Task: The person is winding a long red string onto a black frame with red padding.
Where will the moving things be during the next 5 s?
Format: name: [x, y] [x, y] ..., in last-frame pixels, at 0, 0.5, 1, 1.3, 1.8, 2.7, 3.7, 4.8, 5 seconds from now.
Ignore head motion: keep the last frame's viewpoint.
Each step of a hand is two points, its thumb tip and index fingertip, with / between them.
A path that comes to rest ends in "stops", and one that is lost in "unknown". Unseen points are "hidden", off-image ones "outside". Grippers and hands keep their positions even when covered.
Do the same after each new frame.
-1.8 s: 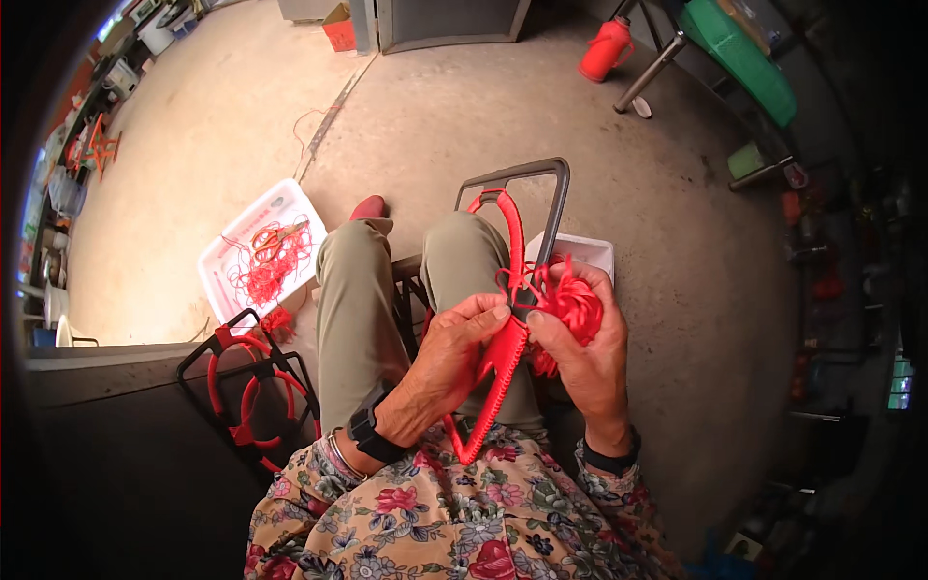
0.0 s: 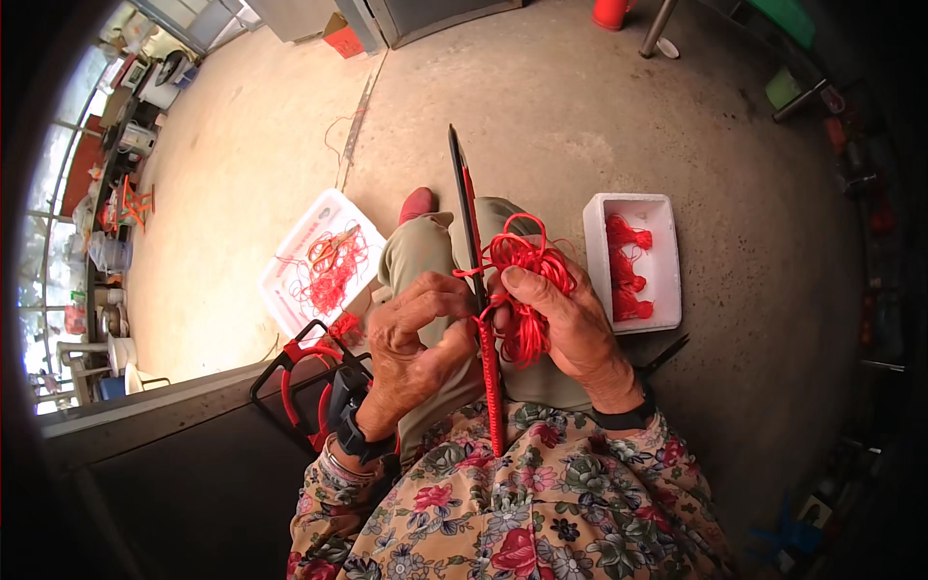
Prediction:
black frame with red padding: [481, 297] [484, 298] [493, 296] [501, 295] [505, 295] [498, 291] [552, 301] [564, 305] [570, 307]
bundle of red string: [528, 290] [531, 291] [541, 287] [558, 283] [576, 294] [594, 280] [597, 342] [616, 332] [618, 328]
left hand: [464, 325]/[464, 315] [466, 325]/[465, 318] [480, 324]/[477, 320] [491, 322]/[490, 320] [498, 320]/[499, 315] [489, 301]/[485, 290] [531, 306]/[541, 307] [543, 308]/[556, 315] [551, 311]/[564, 322]
right hand: [513, 272]/[499, 267] [524, 268]/[506, 262] [531, 280]/[515, 257] [526, 299]/[530, 254] [549, 287]/[551, 260] [582, 270]/[586, 252] [554, 341]/[584, 311] [583, 342]/[602, 306] [594, 328]/[612, 288]

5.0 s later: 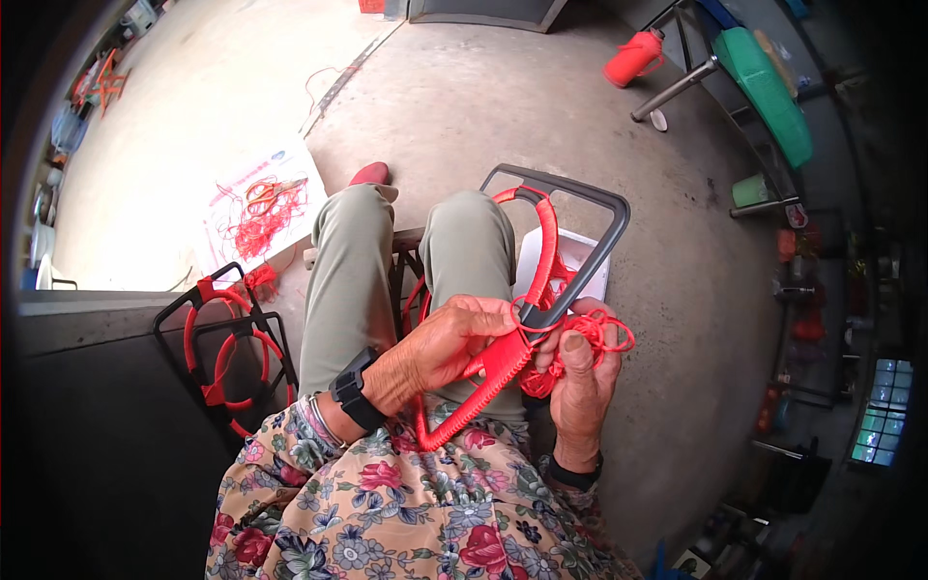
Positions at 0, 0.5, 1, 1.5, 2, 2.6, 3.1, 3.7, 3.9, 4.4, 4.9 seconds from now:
black frame with red padding: [531, 315] [534, 317] [532, 319] [495, 296] [483, 293] [489, 294] [514, 303] [530, 313] [519, 307] [508, 292] [508, 296]
bundle of red string: [577, 345] [580, 350] [578, 355] [583, 336] [574, 320] [636, 414] [638, 423] [499, 477] [404, 485] [634, 452] [650, 326]
left hand: [511, 314]/[520, 328] [517, 313]/[523, 324] [515, 314]/[522, 321] [489, 299]/[490, 311] [473, 299]/[469, 315] [478, 302]/[491, 309] [503, 326]/[521, 296] [518, 342]/[531, 304] [507, 335]/[524, 296] [493, 308]/[512, 292] [493, 303]/[505, 296]
right hand: [558, 339]/[576, 307] [559, 346]/[586, 298] [564, 361]/[590, 300] [582, 327]/[585, 287] [561, 309]/[566, 285] [584, 423]/[606, 405] [649, 420]/[674, 400] [440, 504]/[446, 477] [390, 508]/[369, 477] [662, 469]/[645, 463] [723, 285]/[723, 266]

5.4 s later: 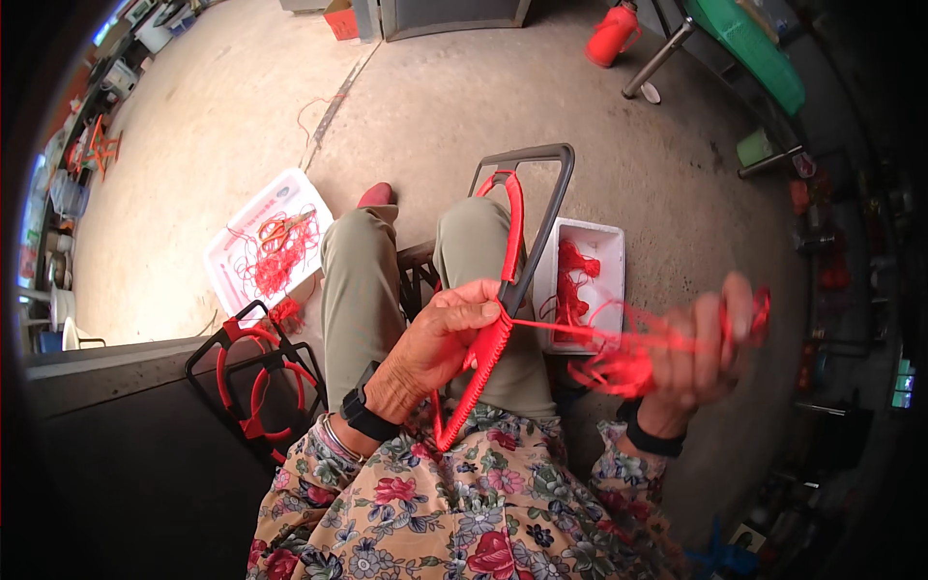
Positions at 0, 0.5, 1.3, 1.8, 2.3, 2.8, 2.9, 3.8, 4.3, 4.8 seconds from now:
black frame with red padding: [508, 296] [496, 305] [476, 298] [499, 283] [511, 289] [518, 291] [519, 293] [519, 293] [523, 298] [526, 309]
bundle of red string: [660, 352] [591, 314] [519, 334] [539, 304] [566, 299] [589, 332] [612, 342] [500, 369] [502, 355] [507, 274]
left hand: [494, 308]/[509, 301] [484, 323]/[482, 301] [466, 326]/[463, 318] [479, 304]/[475, 304] [497, 312]/[487, 308] [481, 310]/[490, 298] [484, 313]/[489, 302] [467, 376]/[496, 349] [465, 342]/[492, 316] [483, 290]/[513, 260]
right hand: [734, 348]/[733, 337] [564, 312]/[564, 297] [484, 331]/[491, 318] [539, 270]/[532, 267] [550, 281]/[549, 276] [603, 309]/[600, 284] [622, 324]/[617, 293] [643, 332]/[638, 294] [521, 298]/[512, 270] [528, 294]/[520, 268]

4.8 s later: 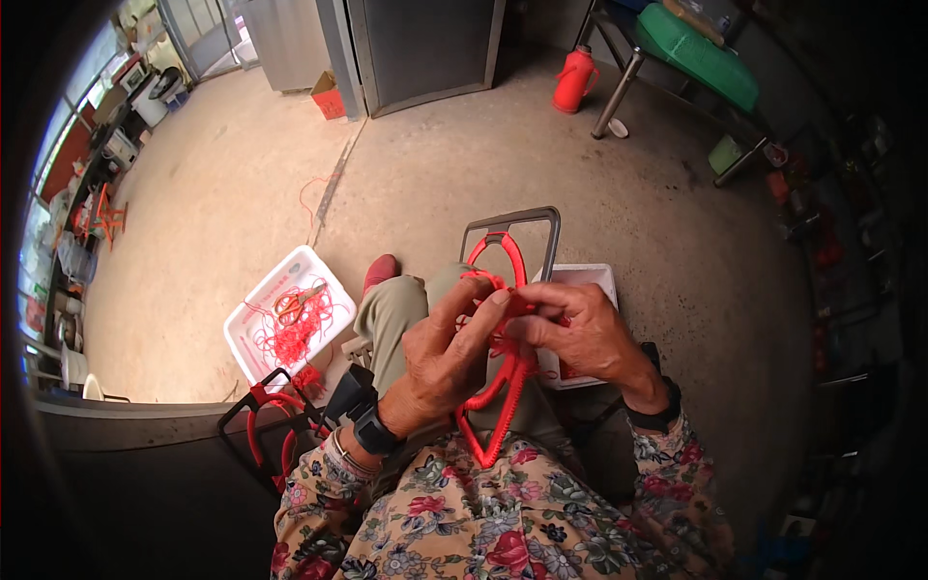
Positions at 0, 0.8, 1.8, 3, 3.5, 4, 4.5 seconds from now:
bundle of red string: [500, 312] [623, 291] [493, 314] [481, 299] [473, 320] [544, 322] [757, 361]
left hand: [484, 328]/[501, 299] [467, 315]/[478, 315] [495, 333]/[493, 306] [497, 328]/[492, 295] [487, 336]/[485, 323] [501, 335]/[513, 315] [484, 341]/[492, 342]
right hand: [518, 324]/[511, 308] [624, 292]/[620, 294] [507, 323]/[508, 279] [499, 329]/[495, 307] [503, 347]/[511, 328] [569, 339]/[554, 317] [774, 353]/[769, 364]

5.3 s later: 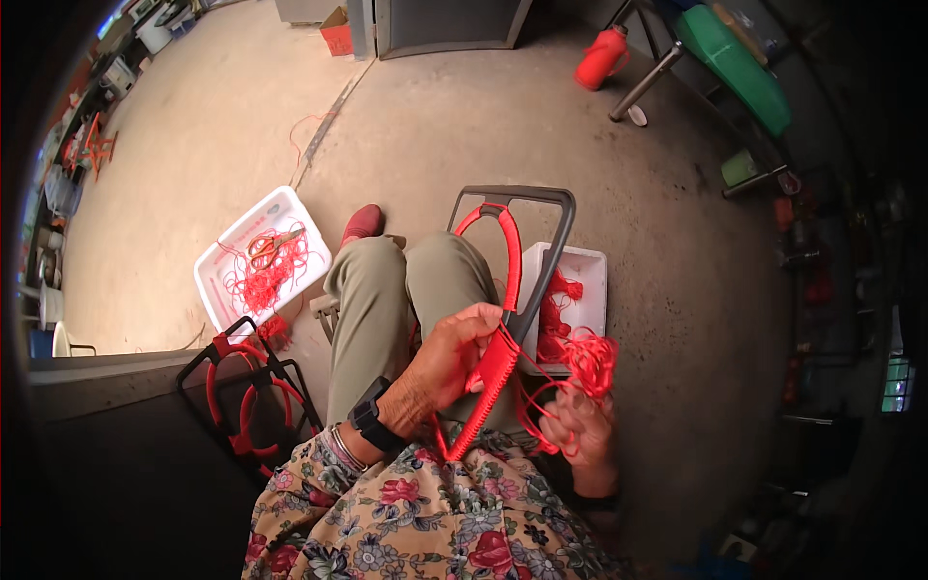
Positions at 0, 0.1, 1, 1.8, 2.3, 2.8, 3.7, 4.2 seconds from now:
black frame with red padding: [513, 323] [522, 333] [521, 336] [517, 334] [519, 332] [516, 332] [533, 344] [535, 342]
bundle of red string: [584, 377] [583, 389] [590, 374] [513, 310] [502, 300] [512, 306] [620, 353] [559, 394]
left hand: [493, 314]/[512, 320] [498, 318]/[519, 324] [505, 334]/[512, 338] [495, 311]/[501, 305] [486, 297]/[494, 300] [496, 322]/[502, 343] [517, 349]/[524, 337] [523, 363]/[533, 341]
right hand: [583, 395]/[571, 386] [585, 410]/[572, 401] [586, 374]/[576, 372] [596, 351]/[599, 339] [532, 340]/[531, 326] [532, 338]/[532, 319] [620, 357]/[611, 345] [540, 433]/[545, 387]

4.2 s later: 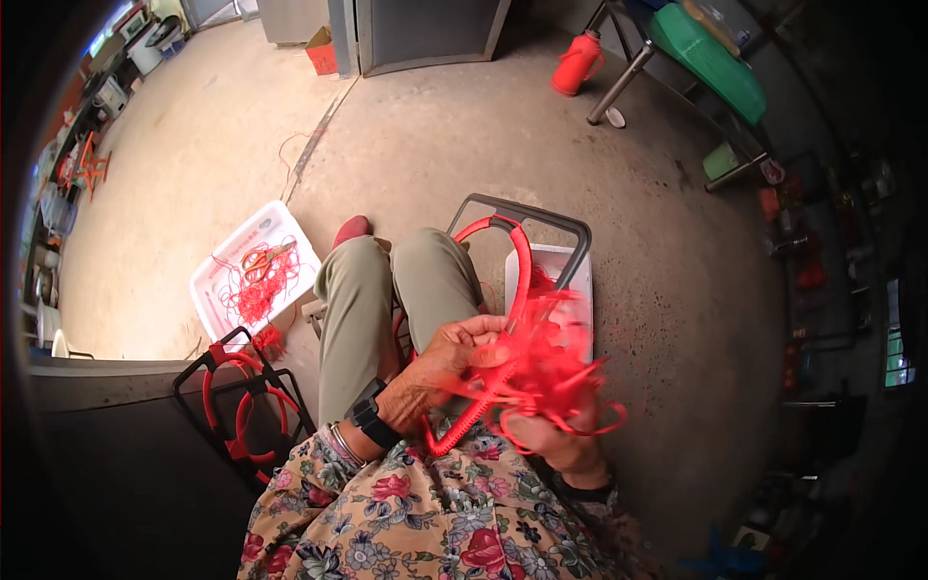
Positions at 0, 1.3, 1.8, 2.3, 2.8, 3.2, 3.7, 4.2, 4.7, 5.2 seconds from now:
black frame with red padding: [515, 325] [505, 321] [503, 322] [495, 324] [513, 320] [517, 323] [520, 322] [521, 323] [519, 328] [506, 326]
bundle of red string: [539, 370] [486, 265] [480, 305] [486, 336] [757, 391] [562, 345] [556, 373] [532, 379] [545, 380] [544, 382]
left hand: [503, 345]/[513, 325] [484, 305]/[479, 310] [461, 311]/[448, 325] [474, 317]/[462, 324] [487, 315]/[499, 330] [500, 309]/[511, 320] [500, 309]/[510, 322] [503, 311]/[515, 327] [501, 316]/[511, 325] [490, 319]/[504, 325]
right hand: [524, 409]/[525, 364] [484, 321]/[482, 295] [534, 344]/[529, 334] [516, 357]/[511, 323] [757, 398]/[749, 397] [587, 347]/[578, 354] [572, 366]/[566, 390] [536, 380]/[527, 389] [548, 403]/[550, 423] [559, 387]/[556, 410]

